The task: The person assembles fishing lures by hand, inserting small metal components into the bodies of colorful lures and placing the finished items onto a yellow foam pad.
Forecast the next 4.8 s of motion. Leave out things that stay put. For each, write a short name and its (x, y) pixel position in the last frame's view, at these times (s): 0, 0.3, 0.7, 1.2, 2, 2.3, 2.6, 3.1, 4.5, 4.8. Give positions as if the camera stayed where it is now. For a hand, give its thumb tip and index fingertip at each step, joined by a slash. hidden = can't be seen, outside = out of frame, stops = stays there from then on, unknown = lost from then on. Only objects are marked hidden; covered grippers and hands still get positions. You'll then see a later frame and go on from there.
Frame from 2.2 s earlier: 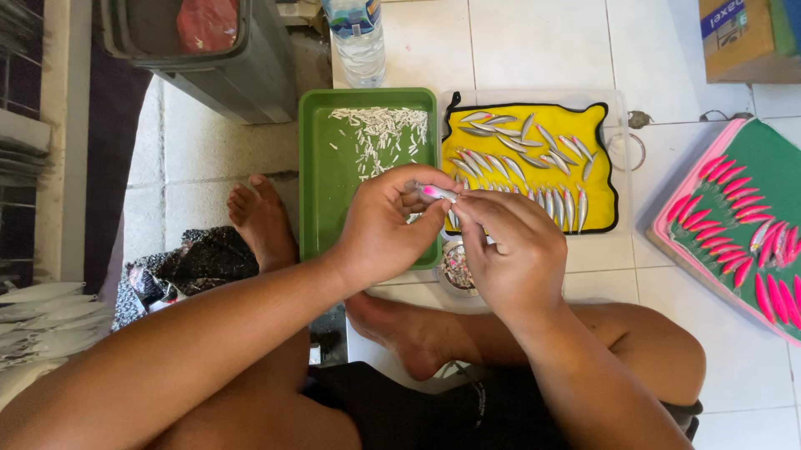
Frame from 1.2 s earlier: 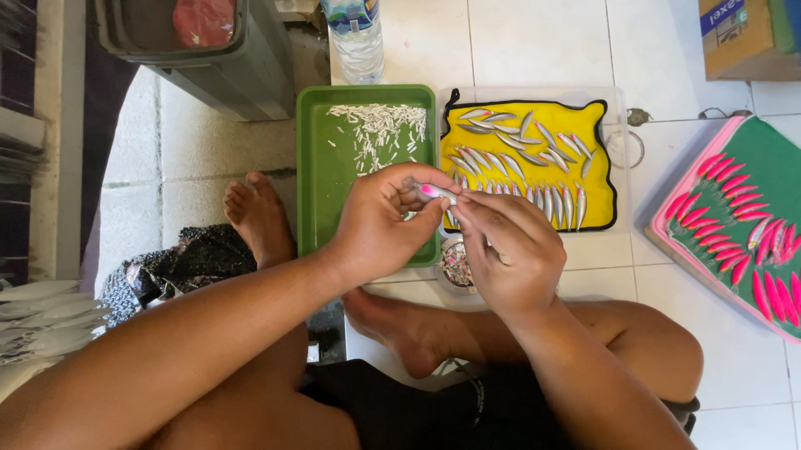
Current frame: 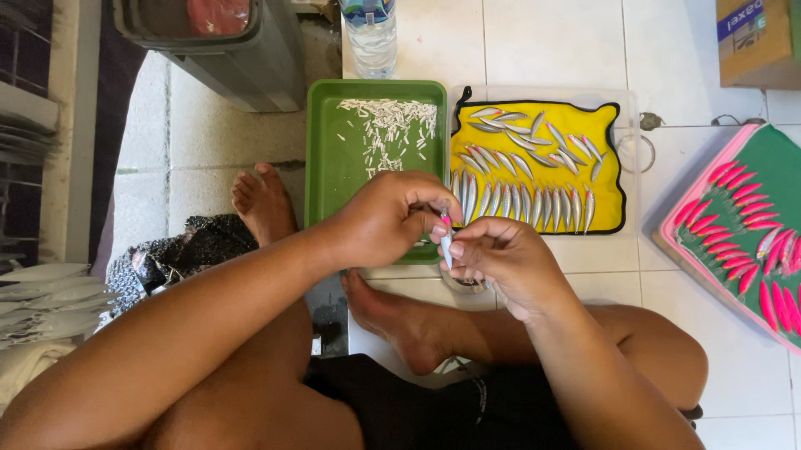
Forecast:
right hand: (454, 250)/(454, 248) (453, 248)/(453, 251) (452, 250)/(451, 252) (446, 263)/(452, 249) (442, 265)/(447, 251) (449, 256)/(450, 252) (449, 251)/(449, 252) (455, 246)/(453, 255) (448, 253)/(452, 253) (448, 252)/(451, 256)

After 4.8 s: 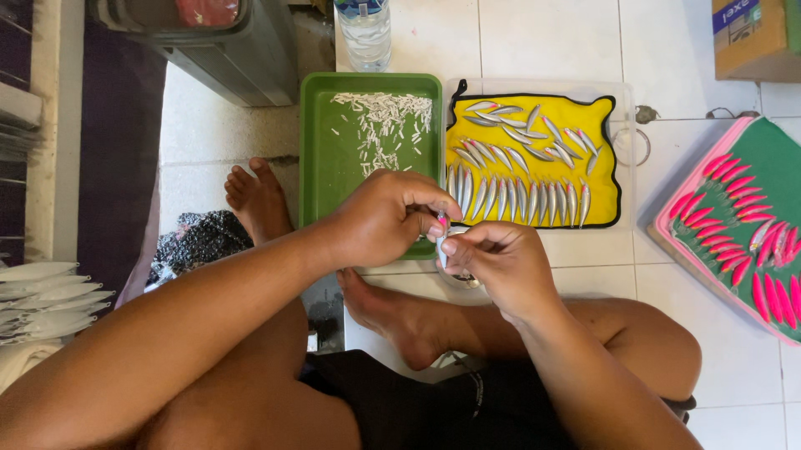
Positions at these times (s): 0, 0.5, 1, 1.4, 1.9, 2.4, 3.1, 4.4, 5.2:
silver fishing lure with pink head: (442, 241) (440, 235) (439, 235) (440, 258) (549, 162) (536, 140) (565, 149) stops
silver fishing lure with pink head: (538, 154) (538, 154) (538, 154) (538, 154) (538, 154) (538, 154) (554, 145) hidden hidden
left hand: (445, 223)/(458, 214) (442, 220)/(452, 212) (439, 221)/(451, 212) (420, 243)/(437, 210) (387, 228)/(395, 204) (382, 232)/(388, 212) (301, 131)/(299, 112) (524, 72)/(559, 42) (418, 197)/(416, 187)
right hand: (445, 247)/(448, 251) (442, 246)/(445, 246) (452, 242)/(447, 248) (447, 272)/(445, 260) (547, 188)/(550, 180) (539, 164)/(537, 160) (562, 144)/(564, 138) (527, 46)/(525, 48) (533, 167)/(526, 157)

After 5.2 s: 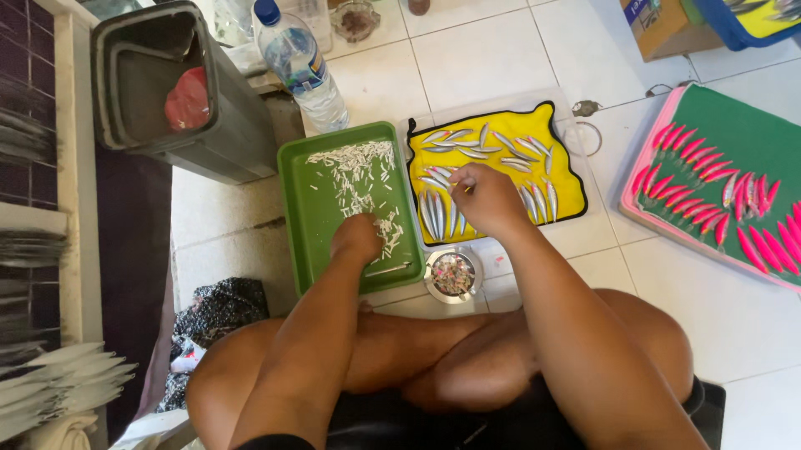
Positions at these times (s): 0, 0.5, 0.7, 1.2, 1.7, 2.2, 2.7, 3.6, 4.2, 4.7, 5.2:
silver fishing lure with pink head: hidden hidden hidden hidden hidden (361, 216) (369, 222) (367, 215) (370, 216) (378, 214) (381, 215)
left hand: (378, 237)/(376, 229) (361, 252)/(364, 250) (364, 248)/(367, 249) (359, 239)/(365, 246) (356, 236)/(360, 238) (385, 208)/(386, 203) (400, 204)/(397, 193) (400, 198)/(395, 185) (406, 199)/(401, 191) (413, 211)/(409, 204) (418, 218)/(415, 214)
right hand: (458, 191)/(452, 184) (452, 206)/(445, 199) (441, 216)/(435, 207) (439, 222)/(432, 216) (423, 225)/(416, 217) (395, 231)/(389, 224) (402, 222)/(411, 213) (421, 201)/(414, 210) (412, 211)/(410, 209) (416, 215)/(414, 218) (415, 207)/(401, 207)

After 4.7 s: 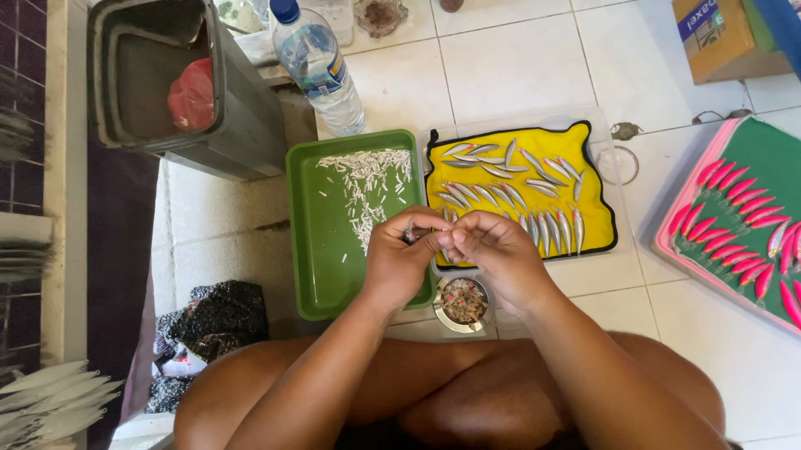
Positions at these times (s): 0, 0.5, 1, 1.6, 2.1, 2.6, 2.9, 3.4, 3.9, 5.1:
silver fishing lure with pink head: (412, 234) (415, 234) (415, 237) (359, 210) (381, 224) (385, 230) (394, 238) (403, 243) (416, 222) (439, 228)
left hand: (452, 233)/(448, 225) (457, 241)/(453, 236) (458, 243)/(453, 235) (403, 209)/(398, 201) (424, 227)/(418, 217) (428, 236)/(423, 226) (438, 258)/(433, 244) (448, 262)/(445, 252) (432, 236)/(451, 209) (441, 230)/(440, 213)
right hand: (454, 235)/(451, 239) (459, 235)/(443, 234) (462, 237)/(451, 242) (452, 300)/(451, 304) (460, 317)/(459, 313) (459, 310)/(451, 314) (450, 256)/(434, 255) (452, 258)/(442, 261) (462, 253)/(455, 247) (471, 236)/(459, 233)

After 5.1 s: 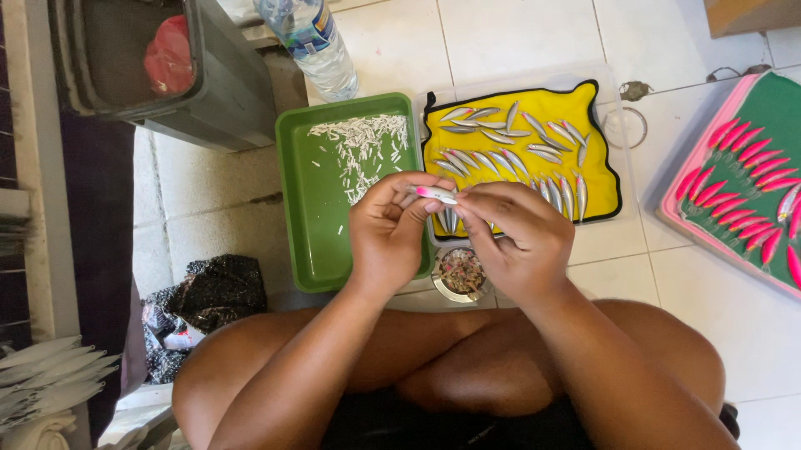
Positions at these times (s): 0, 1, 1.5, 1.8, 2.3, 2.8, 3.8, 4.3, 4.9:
left hand: (437, 196)/(436, 178) (442, 199)/(437, 167) (443, 200)/(438, 168) (442, 201)/(437, 166) (443, 199)/(436, 163) (434, 194)/(435, 149) (436, 207)/(446, 154) stops
right hand: (468, 201)/(456, 197) (467, 201)/(453, 195) (464, 201)/(452, 195) (465, 200)/(453, 194) (467, 201)/(450, 198) (455, 217)/(454, 201) (460, 219)/(446, 209) (452, 220)/(448, 199) (450, 216)/(447, 197)

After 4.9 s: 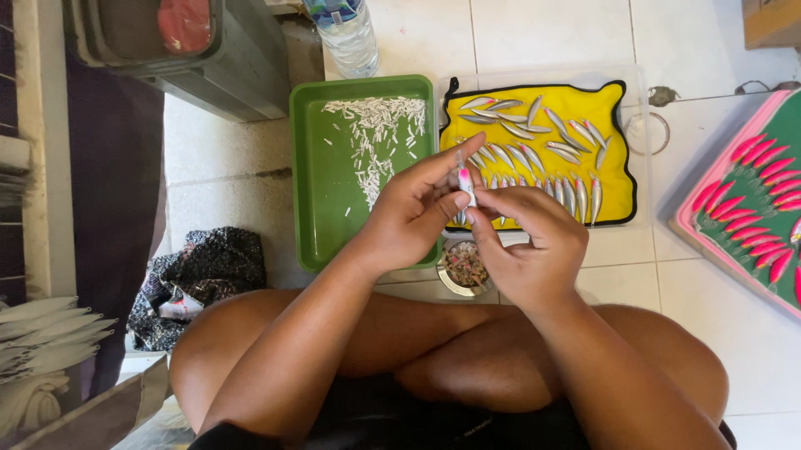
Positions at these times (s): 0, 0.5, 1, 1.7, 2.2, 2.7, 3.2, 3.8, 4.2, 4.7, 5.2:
silver fishing lure with pink head: (467, 189) (464, 188) (463, 188) (469, 195) (472, 195) (471, 197) (471, 197) (470, 202) stops
left hand: (465, 195)/(478, 136) (465, 195)/(478, 138) (461, 196)/(473, 143) (472, 195)/(481, 143) (476, 194)/(477, 161) (475, 196)/(473, 166) (471, 195)/(471, 166) (470, 203)/(468, 177) (473, 202)/(472, 177) (469, 200)/(470, 177) (477, 205)/(482, 175)
right hand: (475, 206)/(476, 185) (474, 207)/(474, 191) (475, 208)/(466, 200) (482, 209)/(480, 195) (480, 205)/(485, 192) (476, 210)/(484, 199) (480, 206)/(485, 193) (477, 211)/(482, 199) stops

